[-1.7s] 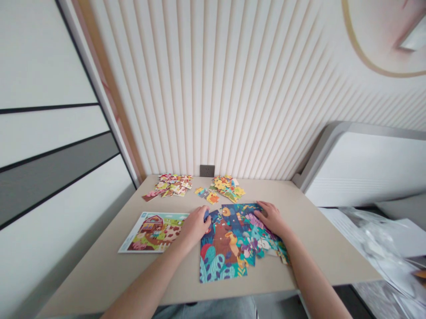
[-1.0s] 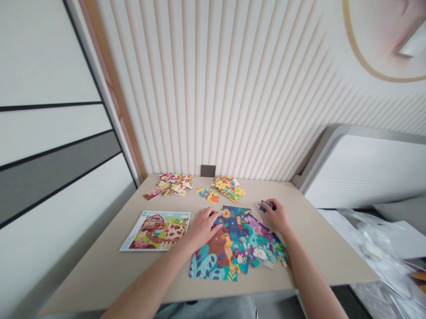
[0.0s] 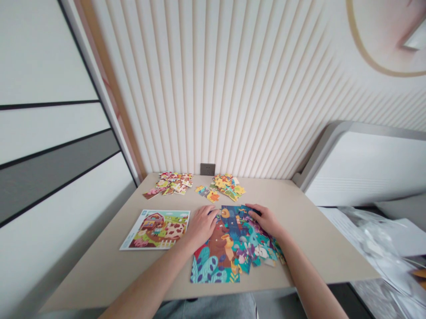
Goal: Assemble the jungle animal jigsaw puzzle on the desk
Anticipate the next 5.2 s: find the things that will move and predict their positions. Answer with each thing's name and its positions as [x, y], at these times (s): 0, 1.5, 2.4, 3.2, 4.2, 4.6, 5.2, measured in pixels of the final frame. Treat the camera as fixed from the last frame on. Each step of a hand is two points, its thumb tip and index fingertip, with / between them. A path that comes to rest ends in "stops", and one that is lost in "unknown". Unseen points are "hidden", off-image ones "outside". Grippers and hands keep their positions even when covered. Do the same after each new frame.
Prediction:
left hand: [216, 218]/[221, 212] [227, 223]/[236, 216] [225, 221]/[235, 213] [228, 239]/[229, 218] [224, 226]/[228, 220] [224, 224]/[230, 220] [222, 222]/[227, 219]
right hand: [249, 213]/[245, 206] [238, 214]/[234, 213] [241, 214]/[238, 212] [241, 218]/[239, 206] [233, 225]/[231, 207] [234, 220]/[231, 207] [236, 224]/[233, 207]

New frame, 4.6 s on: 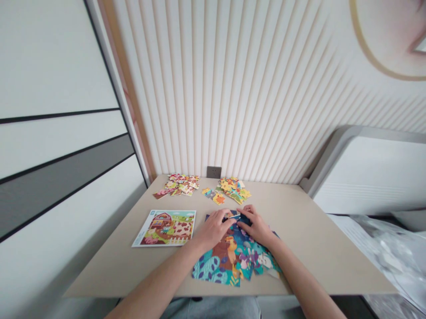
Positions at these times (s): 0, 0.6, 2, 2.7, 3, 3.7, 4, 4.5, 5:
blue jungle puzzle pieces: [236, 250] [235, 248] [238, 249] [244, 234] [245, 235] [240, 237] [243, 238] stops
left hand: [230, 226]/[236, 222] [228, 224]/[233, 221] [226, 251]/[229, 234] [221, 255]/[222, 251] [212, 250]/[221, 248] [216, 248]/[226, 244] [216, 260]/[224, 253] [204, 253]/[214, 246] [200, 253]/[207, 238]
right hand: [240, 222]/[236, 210] [241, 226]/[238, 210] [241, 231]/[238, 217] [236, 258]/[228, 246] [232, 252]/[225, 242] [243, 237]/[235, 230] [226, 258]/[223, 238] [221, 263]/[215, 253] [213, 258]/[214, 246]

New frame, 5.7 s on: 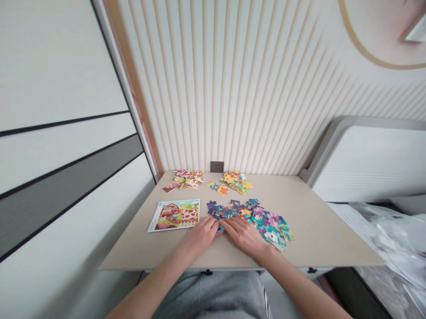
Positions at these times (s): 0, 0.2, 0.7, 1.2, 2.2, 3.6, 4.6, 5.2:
left hand: [219, 231]/[221, 225] [212, 230]/[220, 225] [201, 236]/[210, 230] [219, 232]/[222, 209] [221, 227]/[227, 218] [243, 234]/[244, 219] [255, 242]/[259, 230] [263, 243]/[264, 241]
right hand: [230, 231]/[221, 222] [233, 228]/[228, 224] [221, 228]/[220, 215] [223, 225]/[217, 213] [267, 220]/[267, 209] [268, 239]/[265, 220] [274, 218]/[267, 214] [273, 208]/[269, 207]

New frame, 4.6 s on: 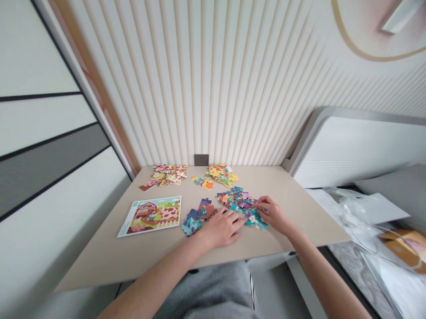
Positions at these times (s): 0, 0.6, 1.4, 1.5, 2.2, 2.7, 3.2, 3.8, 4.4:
left hand: [241, 235]/[245, 223] [248, 235]/[249, 233] [247, 233]/[251, 229] [246, 231]/[253, 226] [247, 237]/[250, 236] [212, 201]/[204, 199] [212, 207]/[211, 200] [218, 200]/[217, 189] [235, 228]/[237, 218]
right hand: [259, 209]/[252, 206] [258, 199]/[255, 198] [256, 235]/[258, 223] [256, 232]/[258, 222] [256, 223]/[255, 214] [249, 229]/[252, 214] [244, 227]/[243, 212] [243, 223]/[242, 205] [251, 208]/[250, 205]

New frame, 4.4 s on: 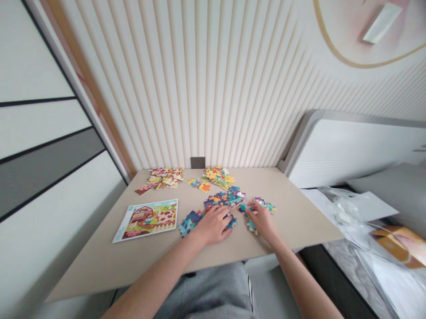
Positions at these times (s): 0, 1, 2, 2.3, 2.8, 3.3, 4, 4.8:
blue jungle puzzle pieces: [228, 208] [236, 209] [243, 212] [245, 209] [248, 205] [258, 193] [258, 172] [260, 174]
farm picture card: [148, 219] [148, 219] [148, 219] [148, 219] [148, 219] [148, 219] [148, 219] [181, 217]
left hand: [232, 230]/[233, 220] [223, 227]/[222, 205] [225, 221]/[223, 216] [240, 220]/[236, 213] [241, 216]/[236, 197] [252, 198]/[250, 188] [220, 219]/[227, 217] [181, 206]/[178, 199]
right hand: [247, 210]/[247, 206] [262, 209]/[263, 200] [241, 203]/[236, 195] [247, 223]/[242, 201] [254, 218]/[252, 198] [254, 210]/[257, 192] [250, 179]/[253, 172] [217, 196]/[216, 196]

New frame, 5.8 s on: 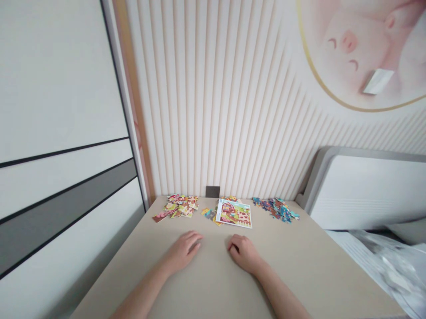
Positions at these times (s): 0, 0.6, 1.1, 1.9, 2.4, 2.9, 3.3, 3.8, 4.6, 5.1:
farm picture card: [234, 214] [234, 214] [234, 214] [234, 214] [234, 214] [234, 214] [267, 207] [264, 208] stops
yellow puzzle pieces: [214, 214] [214, 214] [214, 214] [214, 214] [214, 214] [214, 214] [214, 214] [214, 214] [223, 230] [229, 238]
left hand: [199, 243]/[205, 239] [203, 249]/[208, 247] [218, 267]/[210, 267] [217, 267]/[210, 266] [217, 266]/[209, 265] [217, 264]/[209, 264] [211, 234]/[215, 229] [211, 233]/[216, 220] [217, 244]/[216, 217] [217, 247]/[219, 221]
right hand: [235, 248]/[231, 251] [235, 248]/[230, 252] [223, 256]/[223, 257] [230, 241]/[226, 244] [252, 218]/[255, 217] [249, 219]/[251, 219] [280, 209]/[281, 210] [238, 214]/[238, 206] [225, 229]/[221, 216] [225, 203]/[224, 202]

